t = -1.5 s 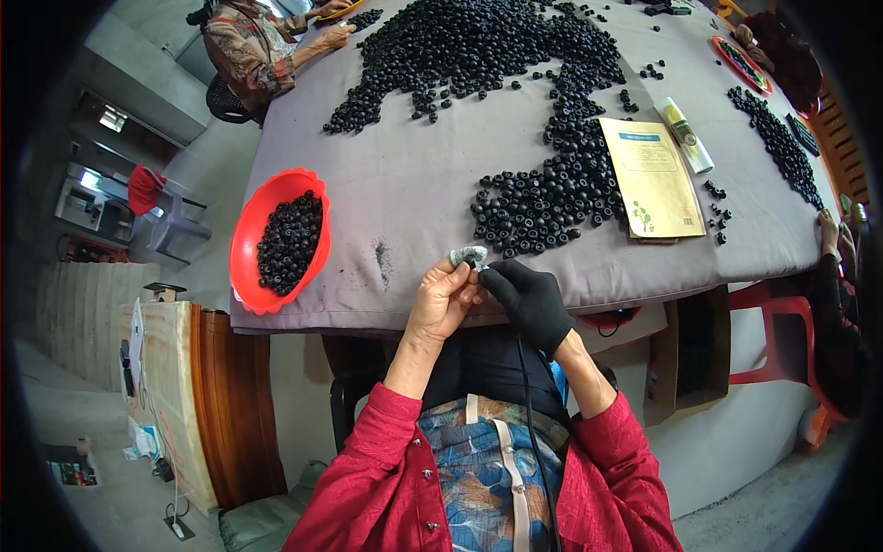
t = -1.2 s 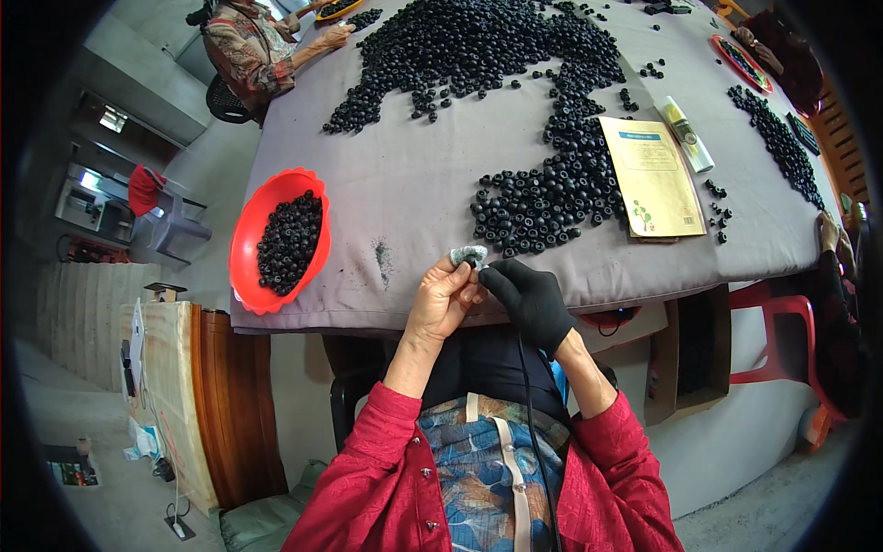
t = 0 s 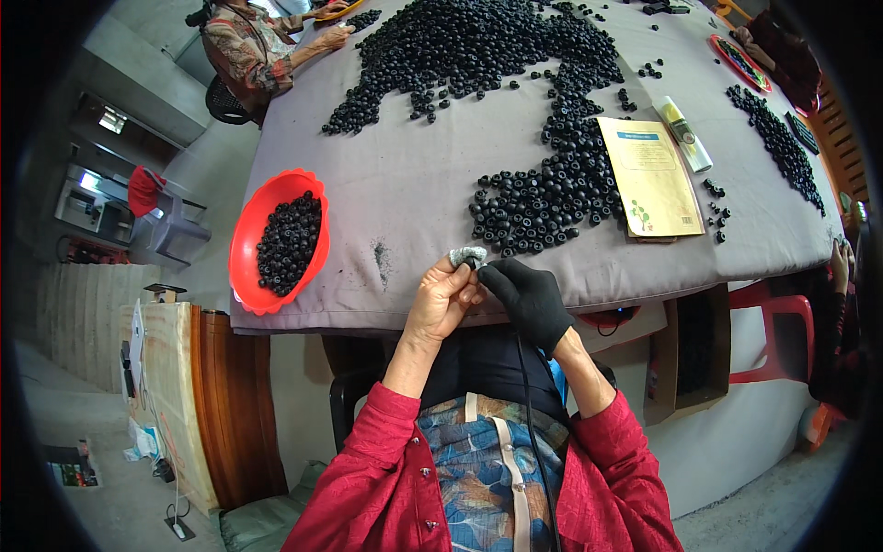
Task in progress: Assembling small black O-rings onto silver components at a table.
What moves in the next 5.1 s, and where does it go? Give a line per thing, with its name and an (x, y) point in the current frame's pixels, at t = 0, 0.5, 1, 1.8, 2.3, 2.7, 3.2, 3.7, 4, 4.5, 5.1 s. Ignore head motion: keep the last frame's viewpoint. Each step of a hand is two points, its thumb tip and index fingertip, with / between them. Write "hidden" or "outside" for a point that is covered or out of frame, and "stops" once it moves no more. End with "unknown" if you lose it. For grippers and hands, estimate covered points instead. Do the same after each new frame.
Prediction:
small black ring: hidden hidden hidden (475, 235) (478, 260) (471, 257) (470, 260) stops
left hand: (463, 264)/(473, 257) (443, 265)/(451, 258) (340, 238)/(330, 220) (480, 242)/(478, 231) (482, 263)/(489, 258) (468, 259)/(475, 253) (468, 262)/(476, 253) stops

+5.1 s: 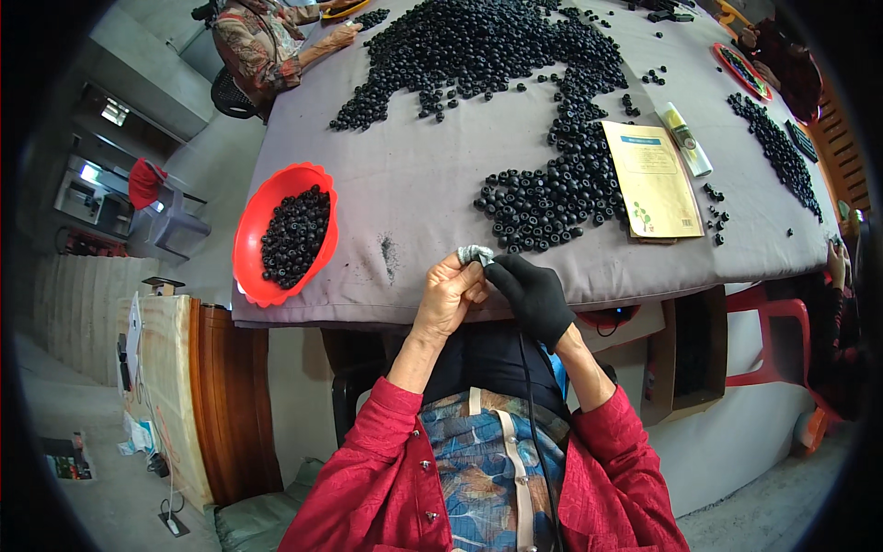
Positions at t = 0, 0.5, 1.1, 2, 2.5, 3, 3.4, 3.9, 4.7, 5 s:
small silver trimming knife: (487, 261) (485, 264) (486, 265) (493, 263) (493, 257) (491, 260) (500, 250) stops
small black ring: hidden hidden hidden hidden hidden (479, 206) (482, 233) (486, 251) (484, 262) (487, 264)
left hand: (479, 261)/(486, 256) (473, 261)/(483, 254) (475, 261)/(483, 253) (466, 262)/(474, 258) (339, 234)/(336, 234) (482, 211)/(477, 199) (484, 238)/(488, 229) (488, 257)/(494, 248) (494, 266)/(504, 258) (492, 264)/(502, 256)

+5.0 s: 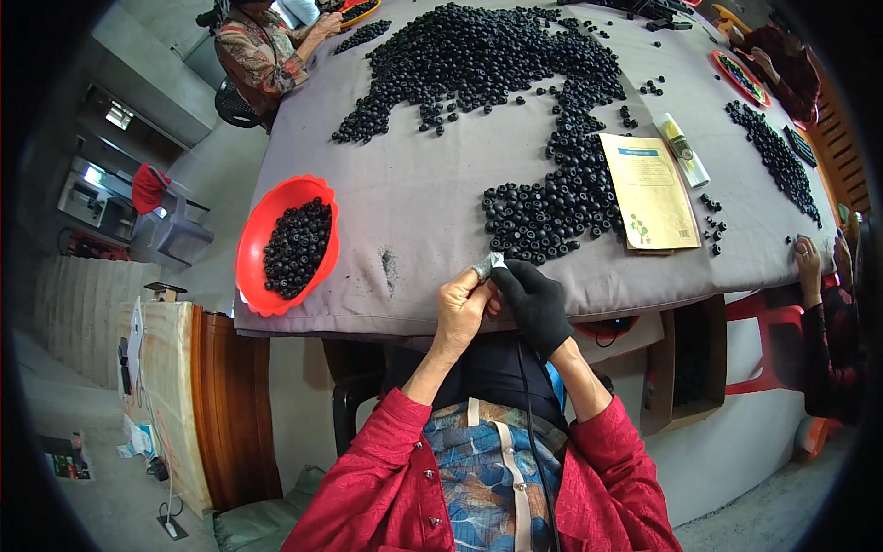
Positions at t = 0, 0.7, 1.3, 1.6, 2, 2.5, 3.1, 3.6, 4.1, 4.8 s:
small silver trimming knife: (497, 261) (486, 274) stops
left hand: (491, 277)/(500, 270) (474, 267)/(482, 260) stops

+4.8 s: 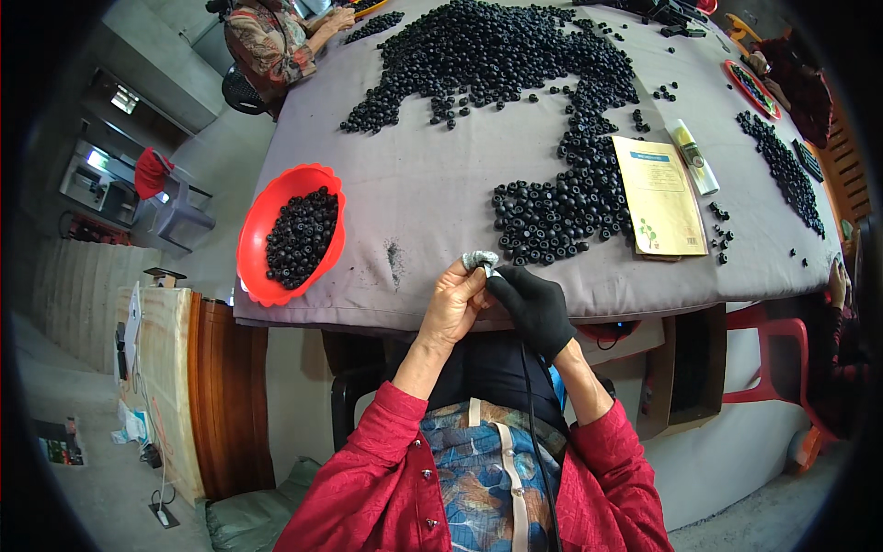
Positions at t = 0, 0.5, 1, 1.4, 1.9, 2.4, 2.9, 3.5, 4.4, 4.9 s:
small silver trimming knife: (491, 272) (491, 272) (490, 270) (498, 268) (514, 265) (526, 262) (527, 268) (527, 270) (549, 262) (544, 263)
small bunch of black rings: hidden hidden hidden hidden hidden hidden hidden hidden (515, 207) (489, 227)
left hand: (482, 267)/(489, 258) (481, 268)/(489, 261) (481, 269)/(490, 264) (475, 265)/(486, 265) (480, 268)/(490, 270) (481, 268)/(491, 270) (484, 265)/(492, 269) (330, 244)/(320, 227) (516, 214)/(512, 199) (487, 227)/(482, 217)
right hand: (497, 284)/(495, 273) (496, 282)/(493, 273) (496, 279)/(494, 272) (503, 278)/(500, 272) (498, 270)/(507, 261) (511, 265)/(516, 256) (516, 270)/(519, 263) (512, 274)/(516, 266) (535, 259)/(541, 251) (528, 263)/(534, 252)

